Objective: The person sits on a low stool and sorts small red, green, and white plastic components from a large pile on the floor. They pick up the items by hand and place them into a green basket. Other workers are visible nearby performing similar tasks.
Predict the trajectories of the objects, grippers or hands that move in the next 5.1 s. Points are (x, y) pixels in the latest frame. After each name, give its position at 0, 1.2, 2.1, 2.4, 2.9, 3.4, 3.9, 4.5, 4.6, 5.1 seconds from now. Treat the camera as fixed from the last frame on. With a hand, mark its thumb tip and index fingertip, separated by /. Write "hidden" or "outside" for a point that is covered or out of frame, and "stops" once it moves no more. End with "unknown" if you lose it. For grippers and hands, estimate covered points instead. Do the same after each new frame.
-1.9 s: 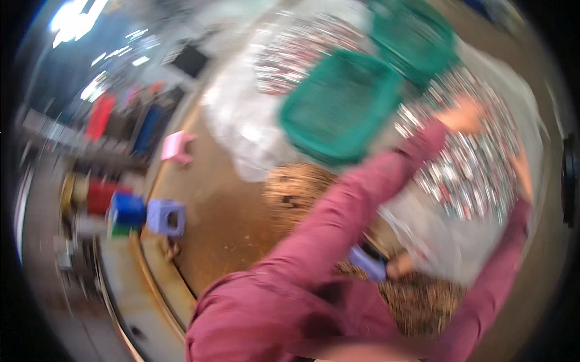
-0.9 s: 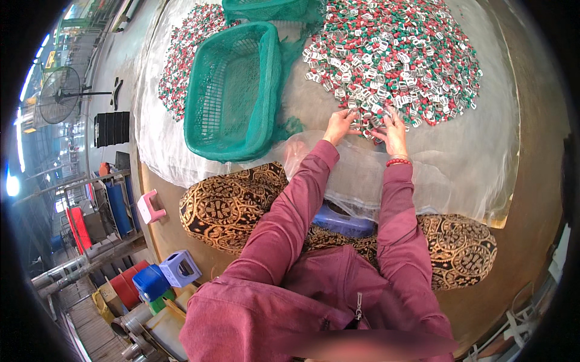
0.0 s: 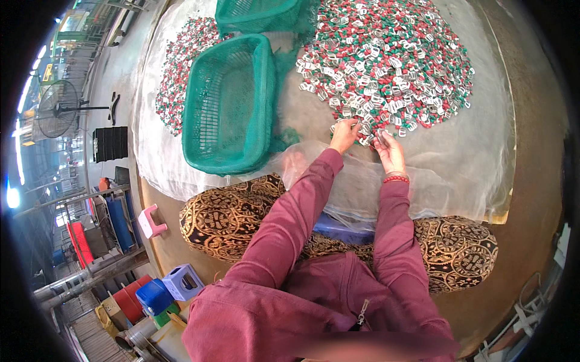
small bunch of silver buckles: (380, 140) (372, 127) (388, 119) (395, 112) (369, 103) (371, 124) (373, 144) (332, 122) (260, 98) (240, 95)
left hand: (361, 130)/(358, 122) (368, 121)/(373, 116) (383, 118)/(388, 113) (381, 118)/(384, 111) (351, 109)/(359, 107) (353, 128)/(349, 114) (349, 126)/(344, 117) (302, 115)/(313, 105) (238, 116)/(259, 85) (329, 106)/(338, 101)
right hand: (384, 135)/(383, 132) (382, 128)/(377, 118) (394, 118)/(393, 113) (394, 113)/(390, 108) (360, 104)/(358, 101) (356, 138)/(362, 112) (386, 120)/(360, 120) (385, 115)/(382, 99) (401, 110)/(403, 99) (370, 128)/(370, 128)

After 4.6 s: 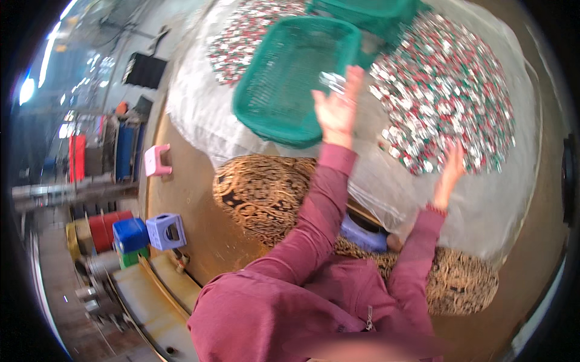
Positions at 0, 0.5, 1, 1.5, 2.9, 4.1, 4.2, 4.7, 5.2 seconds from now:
small bunch of silver buckles: (333, 81) (311, 70) stops
small bunch of silver buckles: hidden hidden (425, 148) (422, 148) (405, 158) (421, 159) (420, 155) hidden hidden
left hand: (313, 87)/(346, 69) (401, 117)/(407, 116) (421, 152)/(421, 142) (427, 150)/(430, 132) (406, 160)/(410, 161) (423, 155)/(427, 153) (418, 149)/(424, 152) (397, 157)/(388, 150) (408, 156)/(404, 156)
right hand: (455, 148)/(457, 139) (416, 152)/(415, 152) (437, 151)/(428, 144) (427, 153)/(425, 143) (404, 157)/(401, 151) (430, 159)/(426, 152) (438, 161)/(436, 153) (420, 173)/(431, 176) (430, 167)/(431, 169)

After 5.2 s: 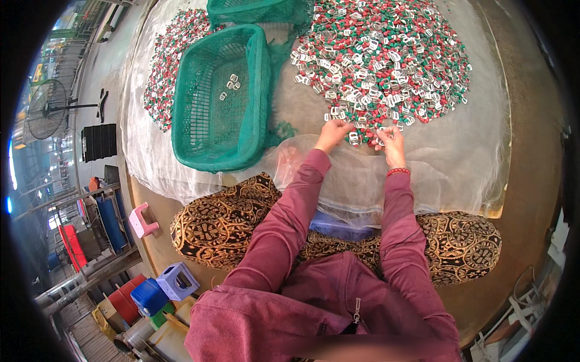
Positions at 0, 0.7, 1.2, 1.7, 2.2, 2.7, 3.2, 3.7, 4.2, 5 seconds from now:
small bunch of silver buckles: hidden hidden hidden hidden hidden hidden (351, 120) (356, 110) (362, 118) (378, 121)
left hand: (352, 128)/(348, 129) (321, 139)/(316, 134) (335, 119)/(335, 121) (361, 131)/(359, 130) (345, 129)/(339, 125) (346, 126)/(341, 117) (348, 116)/(348, 105) (347, 115)/(349, 105) (363, 118)/(360, 114) (330, 98)/(355, 97)
right hand: (379, 128)/(382, 130) (357, 137)/(361, 132) (362, 147)/(366, 138) (378, 140)/(382, 139) (384, 137)/(390, 137) (387, 127)/(389, 115) (358, 116)/(353, 115) (359, 112)/(357, 113) (372, 119)/(371, 115) (388, 99)/(377, 109)

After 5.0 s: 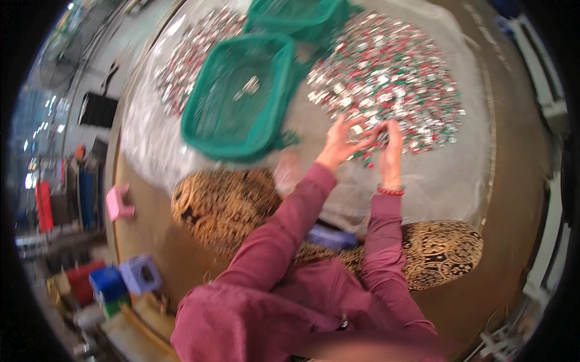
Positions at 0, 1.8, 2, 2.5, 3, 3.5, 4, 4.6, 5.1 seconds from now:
small bunch of silver buckles: hidden (372, 143) (372, 143) (371, 135) (384, 136) (377, 132) (381, 126) (371, 146) (331, 113)
left hand: (342, 114)/(362, 118) (357, 125)/(356, 127) (371, 133)/(361, 130) (370, 133)/(369, 124) (378, 124)/(377, 123) (374, 120)/(374, 114) (373, 127)/(372, 120) (357, 115)/(359, 112) (314, 103)/(325, 96)
right hand: (393, 121)/(382, 129) (380, 142)/(380, 139) (380, 137)/(378, 135) (382, 135)/(380, 129) (397, 129)/(388, 129) (383, 132)/(383, 122) (387, 132)/(386, 120) (380, 136)/(376, 131) (384, 112)/(381, 106)

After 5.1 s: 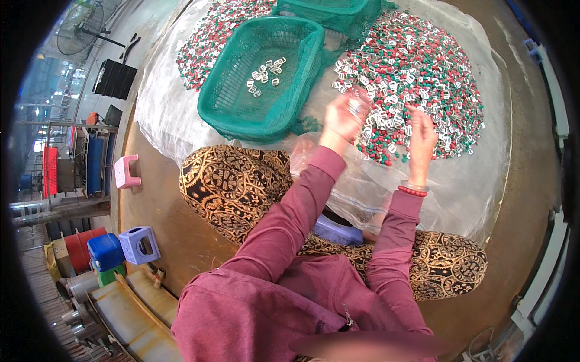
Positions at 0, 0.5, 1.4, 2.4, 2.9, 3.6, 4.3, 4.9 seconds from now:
small bunch of silver buckles: hidden hidden hidden hidden (361, 125) (347, 125) hidden hidden
left hand: (340, 93)/(352, 87) (382, 134)/(389, 115) (380, 124)/(382, 124) (369, 151)/(362, 144) (362, 128)/(361, 123) (349, 111)/(353, 114) (358, 123)/(358, 123) (370, 125)/(371, 128)
right hand: (411, 114)/(408, 107) (388, 144)/(409, 119) (405, 136)/(399, 131) (383, 162)/(395, 161) (398, 151)/(399, 153) (378, 142)/(378, 145) (388, 155)/(398, 155) (414, 151)/(415, 149)

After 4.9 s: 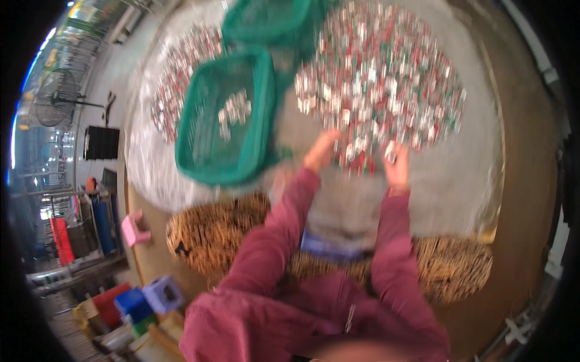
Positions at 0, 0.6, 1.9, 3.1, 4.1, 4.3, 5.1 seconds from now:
small bunch of silver buckles: hidden hidden hidden hidden hidden (350, 153) (249, 106)
left hand: (339, 135)/(342, 136) (349, 155)/(343, 146) (330, 135)/(330, 138) (341, 157)/(337, 149) (352, 164)/(345, 155) (352, 155)/(346, 151) (245, 121)/(255, 99)
right hand: (393, 146)/(394, 143) (348, 180)/(354, 171) (354, 154)/(354, 142) (347, 176)/(350, 165) (362, 149)/(367, 140) (362, 150)/(367, 146) (376, 110)/(378, 95)

